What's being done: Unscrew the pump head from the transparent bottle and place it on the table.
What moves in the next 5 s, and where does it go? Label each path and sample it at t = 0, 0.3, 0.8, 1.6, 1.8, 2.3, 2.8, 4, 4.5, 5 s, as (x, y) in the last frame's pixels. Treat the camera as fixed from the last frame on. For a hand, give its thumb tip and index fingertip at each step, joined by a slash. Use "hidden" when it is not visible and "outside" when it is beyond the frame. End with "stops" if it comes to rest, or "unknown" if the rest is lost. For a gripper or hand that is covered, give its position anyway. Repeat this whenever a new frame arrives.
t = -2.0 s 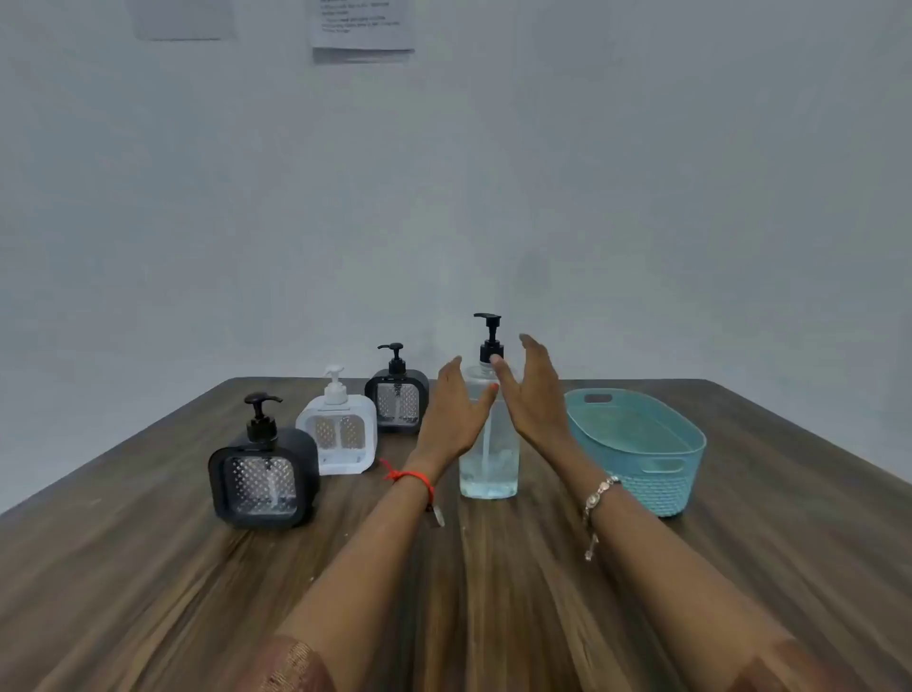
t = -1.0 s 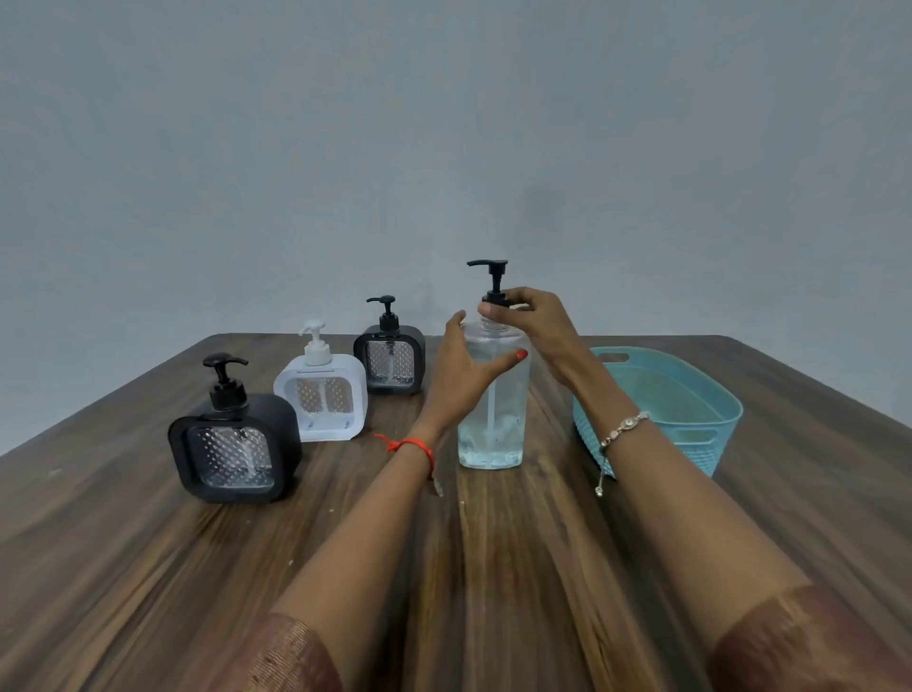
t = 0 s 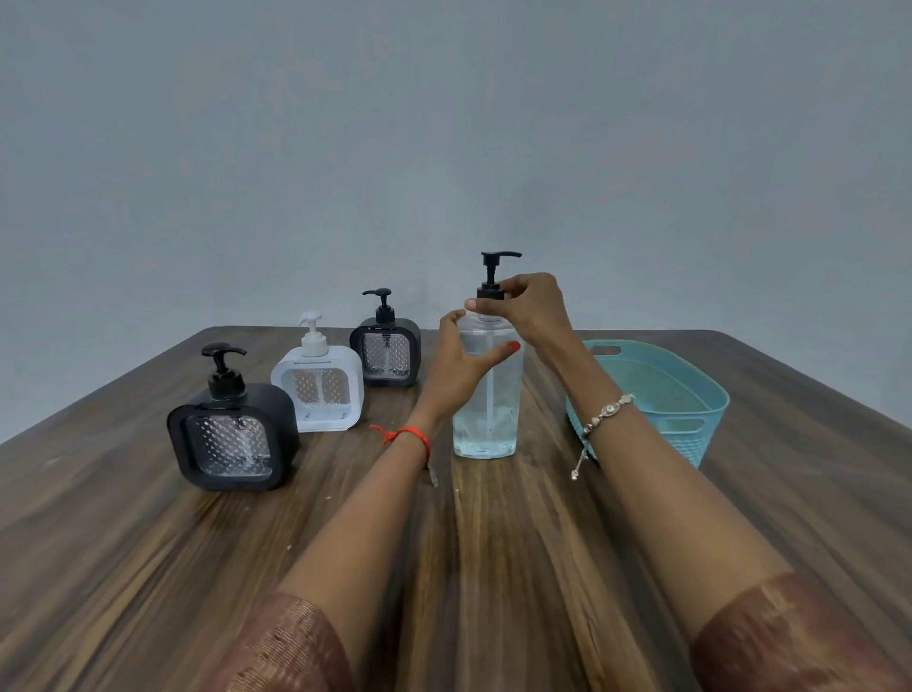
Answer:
black pump head with long tube: (490, 288) (490, 290) (491, 289) (508, 210) (548, 168) (585, 118) (593, 110) (570, 476) (559, 470) (530, 476)
left hand: (514, 343)/(467, 311) (513, 343)/(465, 311) (514, 343)/(466, 311) (514, 344)/(467, 312) (514, 344)/(468, 312) (513, 344)/(467, 310) (513, 345)/(467, 311) (512, 346)/(466, 312) (514, 344)/(464, 313) (492, 363)/(436, 329)
right hand: (463, 303)/(484, 296) (489, 304)/(493, 283) (487, 304)/(484, 291) (489, 224)/(494, 217) (526, 181)/(525, 182) (557, 132)/(555, 147) (561, 123)/(564, 124) (565, 469)/(532, 442) (582, 457)/(537, 425) (521, 425)/(510, 412)

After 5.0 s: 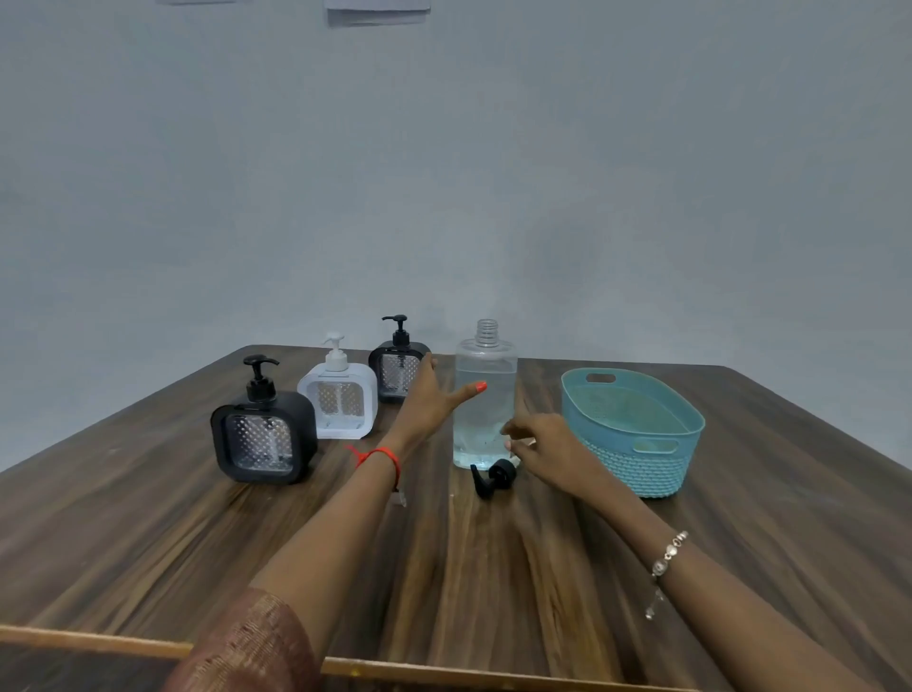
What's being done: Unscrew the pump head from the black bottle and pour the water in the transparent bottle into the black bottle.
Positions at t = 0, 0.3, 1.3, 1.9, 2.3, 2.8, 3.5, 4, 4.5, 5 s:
black pump head with long tube: (502, 472) (474, 474) stops
black square bottle: (264, 438) (264, 438) (336, 439) (400, 457) (405, 454) (400, 436) (389, 437) (346, 410) (379, 407) (396, 398)
black pump head with short tube: (261, 385) (261, 385) (336, 381) (403, 392) (416, 387) (402, 371) (420, 325) (400, 494) (411, 492) (411, 492)
left hand: (485, 382)/(441, 351) (407, 376)/(384, 352) (335, 430)/(324, 404) (400, 446)/(392, 415) (408, 438)/(404, 409) (405, 421)/(391, 399) (394, 426)/(378, 399) (354, 395)/(333, 376) (386, 391)/(363, 372) (404, 381)/(373, 363)
right hand: (508, 437)/(501, 426) (413, 418)/(408, 420) (345, 422)/(356, 386) (375, 407)/(386, 401) (408, 400)/(394, 386) (404, 379)/(402, 360) (402, 333)/(410, 321) (417, 485)/(380, 470) (469, 415)/(452, 390) (439, 397)/(518, 361)

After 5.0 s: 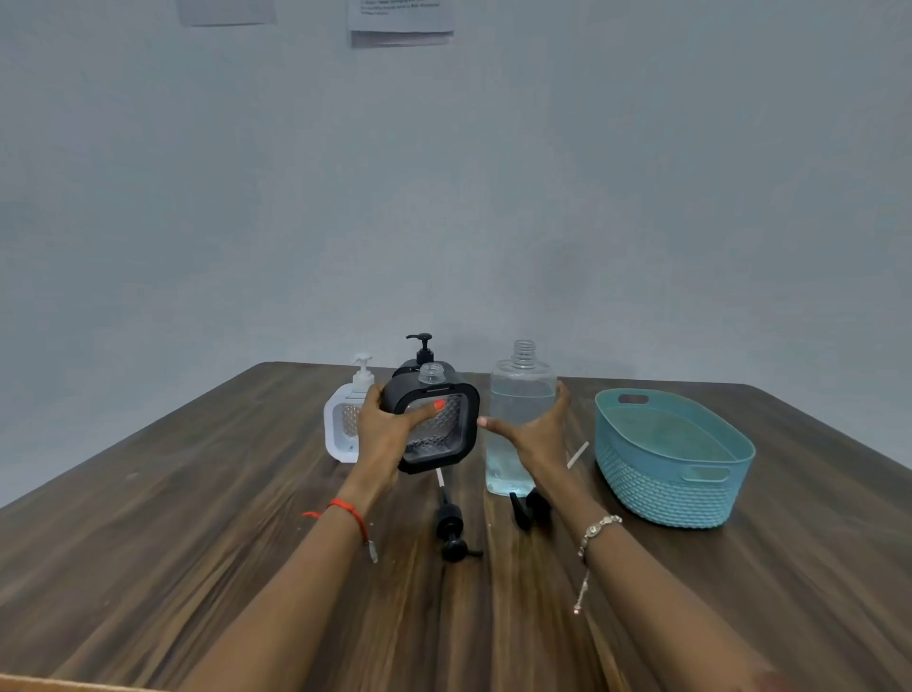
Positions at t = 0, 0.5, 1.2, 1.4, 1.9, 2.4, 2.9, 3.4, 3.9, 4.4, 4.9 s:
tall transparent bottle: (520, 421) (519, 422) (535, 384) (545, 386) (559, 407) (554, 404) (557, 400) (560, 398) (557, 395) (552, 394) (548, 395)
black square bottle: (432, 422) (433, 426) (434, 418) (444, 413) (447, 402) (444, 403) (444, 408) (446, 414) (447, 417) (443, 421) (438, 424)
left hand: (441, 404)/(407, 385) (436, 410)/(408, 391) (440, 402)/(409, 382) (451, 397)/(419, 377) (473, 400)/(425, 372) (473, 397)/(425, 380) (475, 403)/(431, 387) (476, 408)/(430, 390) (474, 414)/(430, 394) (471, 417)/(425, 400) (467, 418)/(421, 406)
right hand: (475, 421)/(553, 382) (490, 422)/(527, 384) (497, 395)/(539, 343) (515, 403)/(542, 334) (531, 429)/(549, 352) (534, 431)/(540, 349) (537, 429)/(536, 344) (542, 430)/(535, 344) (544, 430)/(533, 345) (542, 430)/(527, 346) (537, 433)/(521, 349)

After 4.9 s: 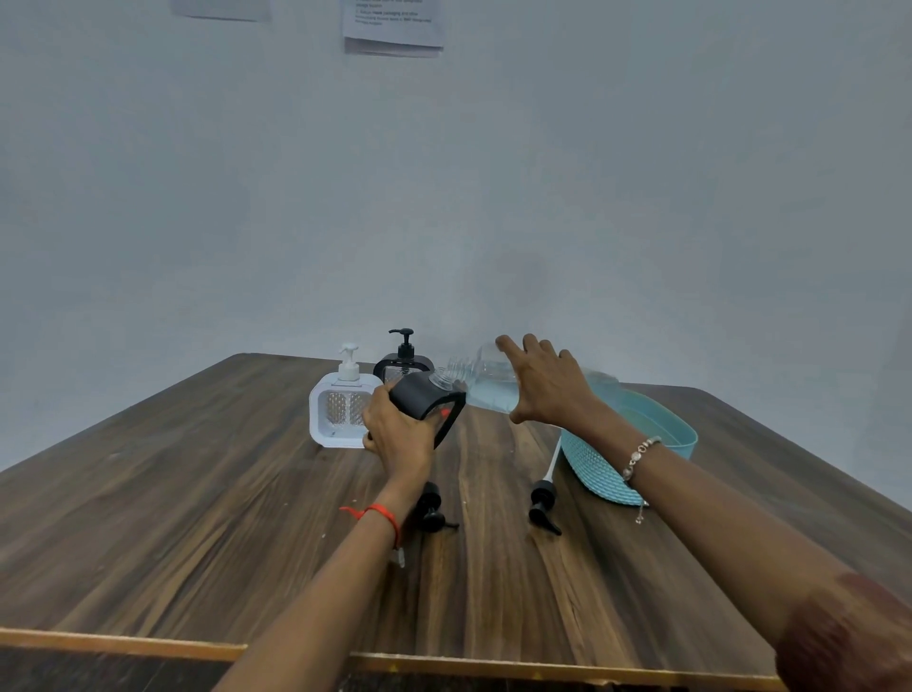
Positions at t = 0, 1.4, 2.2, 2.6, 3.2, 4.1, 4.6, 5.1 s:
tall transparent bottle: (522, 384) (520, 387) (522, 387) (520, 388) (520, 390) (511, 398) (507, 413) (516, 423)
black square bottle: (422, 408) (419, 414) (420, 417) (419, 418) (420, 419) (411, 416) (412, 414) (394, 403)
left hand: (449, 403)/(407, 392) (447, 413)/(400, 395) (448, 416)/(400, 398) (447, 416)/(398, 400) (446, 417)/(400, 402) (428, 401)/(389, 387) (421, 402)/(394, 384) (401, 389)/(376, 377)
right hand: (510, 419)/(499, 343) (509, 421)/(495, 344) (511, 422)/(497, 346) (508, 423)/(495, 347) (509, 424)/(495, 348) (479, 407)/(507, 352) (481, 416)/(509, 371) (461, 472)/(420, 467)

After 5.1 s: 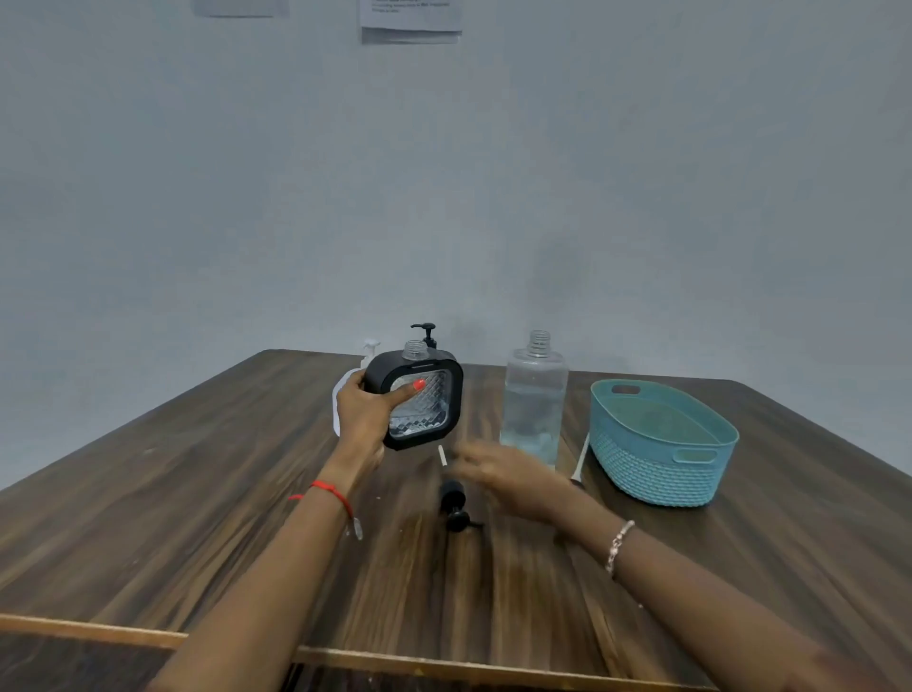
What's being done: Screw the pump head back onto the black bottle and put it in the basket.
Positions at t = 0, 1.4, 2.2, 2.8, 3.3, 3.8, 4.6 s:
black square bottle: (416, 399) (478, 400) (483, 403) (487, 413) (494, 424) (507, 430) (532, 443)
black pump head with short tube: (452, 495) (486, 330) (486, 335) (487, 343) (501, 354) (516, 359) (539, 368)
left hand: (423, 386)/(397, 373) (482, 385)/(460, 359) (488, 391)/(469, 367) (484, 398)/(471, 373) (504, 407)/(480, 384) (514, 414)/(494, 388) (539, 424)/(521, 399)
right hand: (485, 470)/(443, 465) (465, 340)/(486, 329) (478, 351)/(484, 327) (475, 355)/(479, 333) (475, 363)/(495, 353) (496, 373)/(498, 363) (519, 368)/(527, 371)

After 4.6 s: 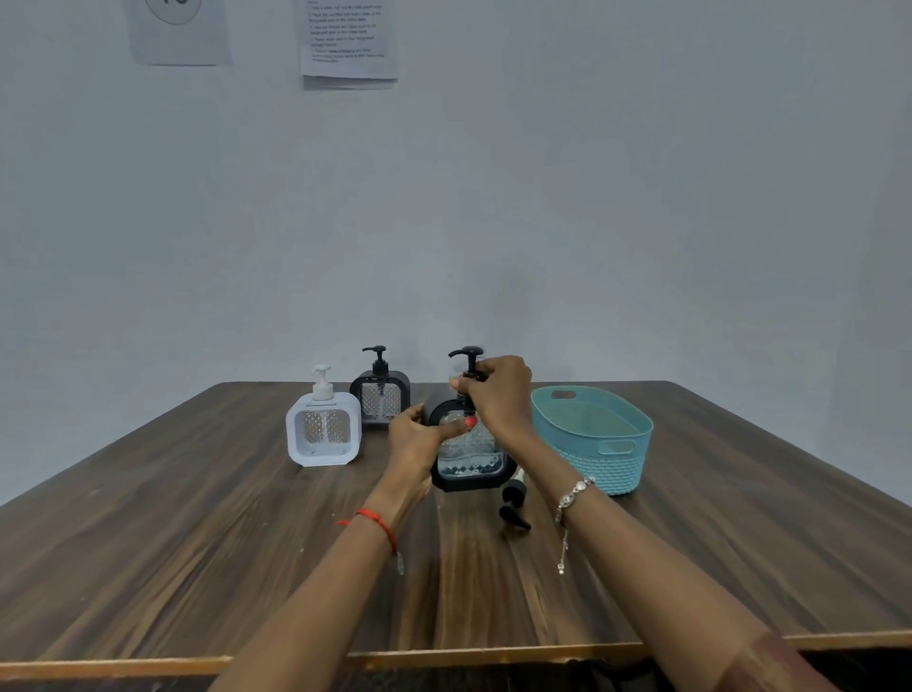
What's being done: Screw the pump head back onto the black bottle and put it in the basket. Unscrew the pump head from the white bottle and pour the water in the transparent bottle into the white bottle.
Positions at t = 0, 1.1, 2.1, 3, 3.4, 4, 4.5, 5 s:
black square bottle: (472, 448) (607, 409) (599, 433) stops
black pump head with short tube: (472, 378) (606, 366) (601, 406) stops
white square bottle: (323, 428) (323, 428) (323, 428) (323, 428) (325, 426) (359, 434) (386, 455) (399, 440)
white pump head: (322, 387) (322, 387) (322, 387) (322, 387) (323, 386) (355, 380) (386, 384) (396, 376)
left hand: (474, 429)/(457, 408) (610, 393)/(601, 382) (591, 397)/(575, 396) (338, 410)/(296, 400) (327, 417)/(323, 403) (366, 417)/(351, 401) (391, 441)/(387, 415) (406, 425)/(391, 401)
right hand: (452, 379)/(460, 382) (632, 403)/(628, 370) (632, 387)/(626, 376) (353, 398)/(372, 361) (339, 421)/(345, 401) (367, 398)/(370, 385) (374, 407)/(380, 409) (373, 396)/(388, 396)

